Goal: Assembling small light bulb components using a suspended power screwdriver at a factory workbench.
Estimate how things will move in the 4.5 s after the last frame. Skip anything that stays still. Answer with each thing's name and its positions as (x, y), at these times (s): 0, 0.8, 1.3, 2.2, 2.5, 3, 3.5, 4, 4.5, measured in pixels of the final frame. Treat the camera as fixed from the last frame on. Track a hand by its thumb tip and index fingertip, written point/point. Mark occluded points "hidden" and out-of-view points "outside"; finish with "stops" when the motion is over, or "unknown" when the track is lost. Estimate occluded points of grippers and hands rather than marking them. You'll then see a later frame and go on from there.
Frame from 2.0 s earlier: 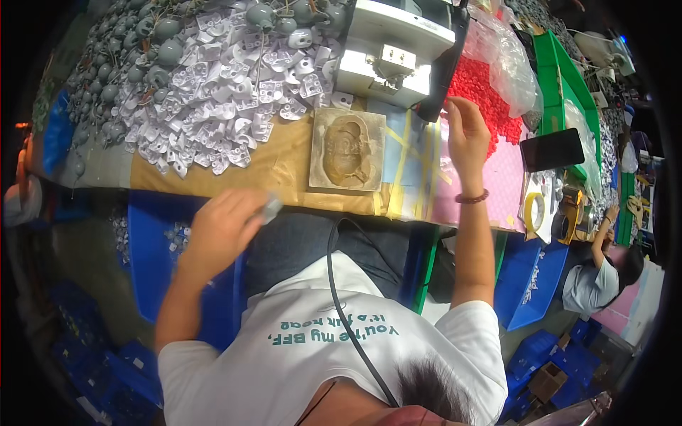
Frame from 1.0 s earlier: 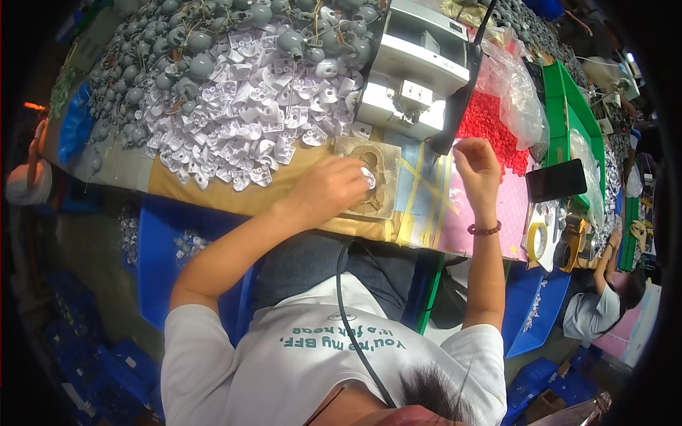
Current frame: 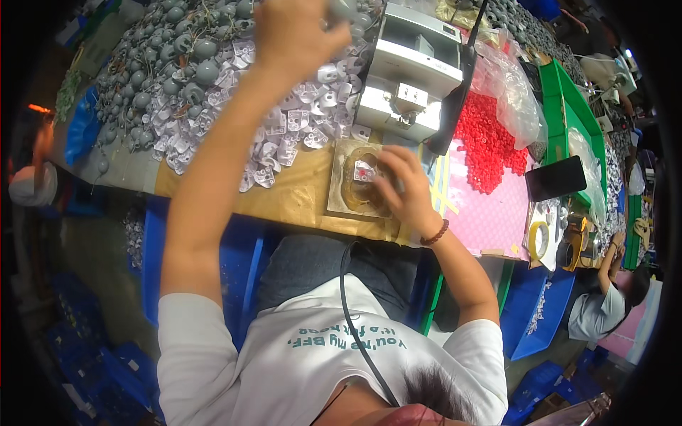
gray ball assembly with wires: (339, 10) (283, 4) (333, 181) (349, 185) (350, 185) (347, 175) (347, 160) (358, 170) (423, 174)
left hand: (331, 27)/outside (262, 19)/outside (349, 193)/(352, 161) (358, 193)/(352, 171) (350, 192)/(352, 169) (352, 181)/(354, 160) (348, 169)/(357, 149) (344, 188)/(363, 170) (341, 183)/(361, 171)
right hand: (377, 178)/(380, 154) (423, 133)/(424, 119) (372, 182)/(361, 163) (382, 194)/(371, 179) (380, 195)/(379, 188) (379, 170)/(375, 162) (379, 190)/(370, 179) (399, 186)/(386, 172) (415, 179)/(423, 166)

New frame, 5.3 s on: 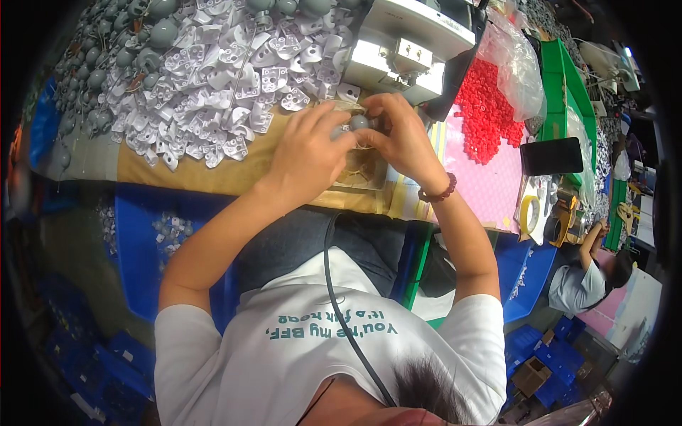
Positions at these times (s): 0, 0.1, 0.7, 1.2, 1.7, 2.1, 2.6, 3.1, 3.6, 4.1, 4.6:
black power screwdriver: (455, 71) (455, 71) (498, 68) (454, 18) (469, 54) (469, 84) (467, 87) (502, 86) (456, 67) stops
gray ball assembly with wires: (359, 125) (361, 125) (358, 131) (359, 131) hidden hidden hidden (359, 127) (360, 133) (363, 130) (216, 233)
left hand: (339, 151)/(347, 136) (347, 147)/(354, 124) (352, 145)/(358, 122) (349, 147)/(356, 123) (350, 146)/(352, 125) (351, 145)/(354, 126) (350, 144)/(352, 126) (351, 145)/(356, 116) (350, 147)/(355, 125) (352, 147)/(356, 126) (215, 232)/(221, 218)
right hand: (357, 137)/(368, 107) (357, 137)/(368, 104) (474, 65)/(496, 59) (405, 11)/(408, 25) (372, 81)/(407, 37) (360, 110)/(390, 62) (358, 115)/(404, 59) (457, 79)/(475, 75) (371, 117)/(370, 111) (396, 90)/(381, 94) (455, 115)/(454, 108)

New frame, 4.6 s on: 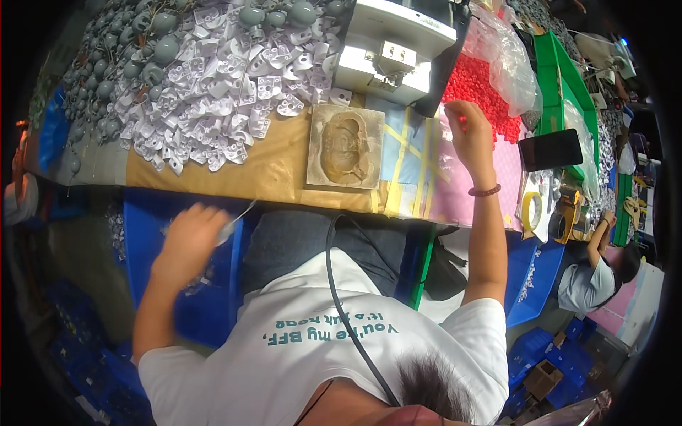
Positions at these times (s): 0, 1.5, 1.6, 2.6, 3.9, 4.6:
gray ball assembly with wires: hidden hidden hidden outside hidden (319, 195)
small red plastic insert: (462, 119) hidden hidden (344, 140) stops
left hand: (220, 230)/(225, 217) (343, 159)/(353, 148) (344, 159)/(353, 147) outside outside (318, 212)/(337, 201)
right hand: (447, 113)/(446, 106) (384, 142)/(390, 135) (383, 143)/(388, 137) (372, 134)/(376, 115) (363, 79)/(384, 32) (362, 150)/(352, 142)

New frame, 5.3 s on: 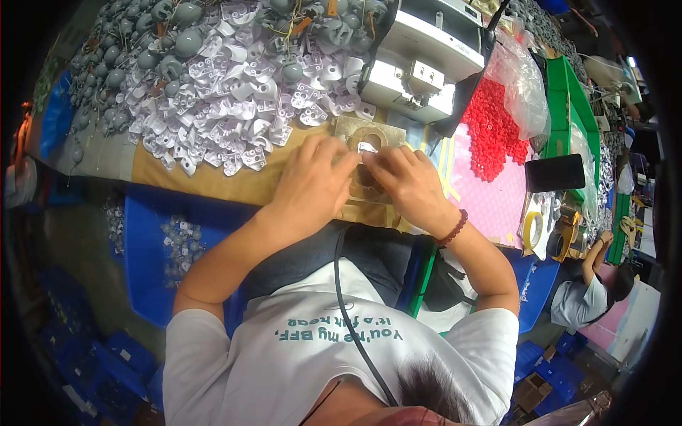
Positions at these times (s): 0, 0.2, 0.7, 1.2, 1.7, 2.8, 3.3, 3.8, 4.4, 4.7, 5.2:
black power screwdriver: (466, 85) (466, 85) (466, 85) (466, 85) (466, 85) (535, 65) (479, 66) (484, 90) (478, 119) (507, 106) (469, 89)
gray ball assembly with wires: (371, 172) (381, 161) (403, 135) (394, 133) (374, 141) (374, 144) (377, 142) (375, 143) (374, 143) (373, 144) (375, 153)
left hand: (346, 185)/(355, 162) (346, 183)/(366, 153) (350, 178)/(365, 157) (352, 177)/(364, 158) (350, 181)/(363, 158) (366, 160)/(373, 140) (365, 162)/(370, 139) (364, 163)/(368, 140) (364, 159)/(365, 142) (365, 160)/(365, 137) (366, 166)/(371, 149)
right hand: (384, 181)/(369, 159) (401, 181)/(377, 158) (397, 146)/(400, 122) (396, 139)/(389, 121) (369, 153)/(384, 137) (480, 42)/(486, 35) (411, 82)/(434, 48) (393, 109)/(408, 107) (377, 136)/(435, 82) (436, 108)/(463, 91) (382, 136)/(383, 123)

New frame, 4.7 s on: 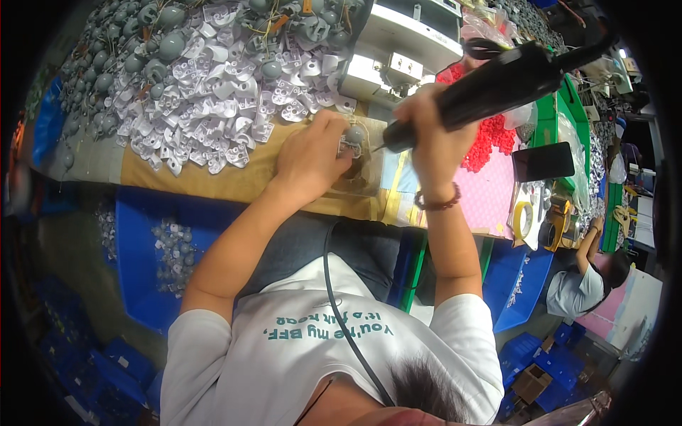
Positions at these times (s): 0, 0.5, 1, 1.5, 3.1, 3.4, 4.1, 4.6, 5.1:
black power screwdriver: (485, 92) (447, 78) stops
gray ball assembly with wires: hidden hidden hidden hidden hidden hidden (388, 134) (323, 164) (330, 157)
left hand: (346, 153)/(346, 130) (347, 159)/(351, 141) (346, 156)/(352, 136) (339, 161)/(347, 140) (340, 143)/(343, 117) (341, 19)/(351, 7) (400, 101)/(396, 96) (340, 182)/(327, 146) (334, 169)/(336, 143)
right hand: (412, 96)/(439, 78) (362, 129)/(363, 115) (367, 104)/(360, 105) (359, 110)/(352, 111) (353, 161)/(350, 151) (364, 145)/(362, 133) (416, 108)/(423, 69) (362, 169)/(351, 154) (363, 168)/(351, 153)

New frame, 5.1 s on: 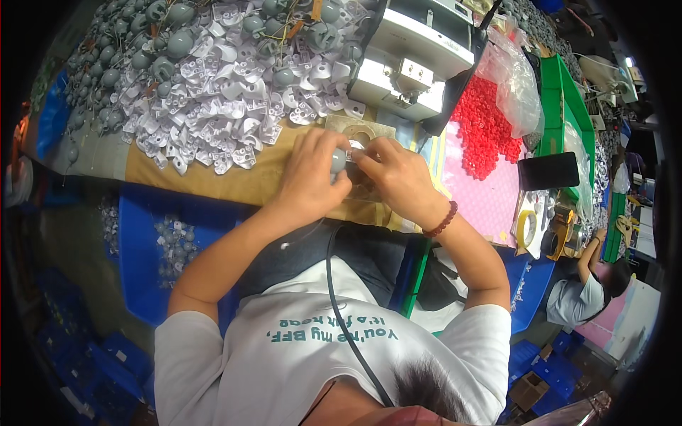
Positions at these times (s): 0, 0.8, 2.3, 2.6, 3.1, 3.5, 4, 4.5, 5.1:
black power screwdriver: (456, 87) (456, 87) (460, 81) (537, 98) (463, 39) (474, 80) (471, 94) (461, 110) (476, 94)
gray ball assembly with wires: (338, 161) (406, 159) (364, 140) (362, 142) hidden hidden hidden hidden (365, 145)
left hand: (342, 173)/(344, 148) (341, 171)/(357, 152) (354, 159)/(359, 138) (354, 160)/(360, 140) (354, 159)/(358, 137) (353, 156)/(356, 143) (353, 157)/(356, 141) stops
right hand: (371, 173)/(360, 158) (407, 170)/(408, 153) (455, 81)/(469, 71) (494, 65)/(542, 51) (411, 43)/(426, 36) (384, 94)/(402, 93) (375, 112)/(407, 82) (364, 130)/(401, 87) (475, 102)/(483, 94)

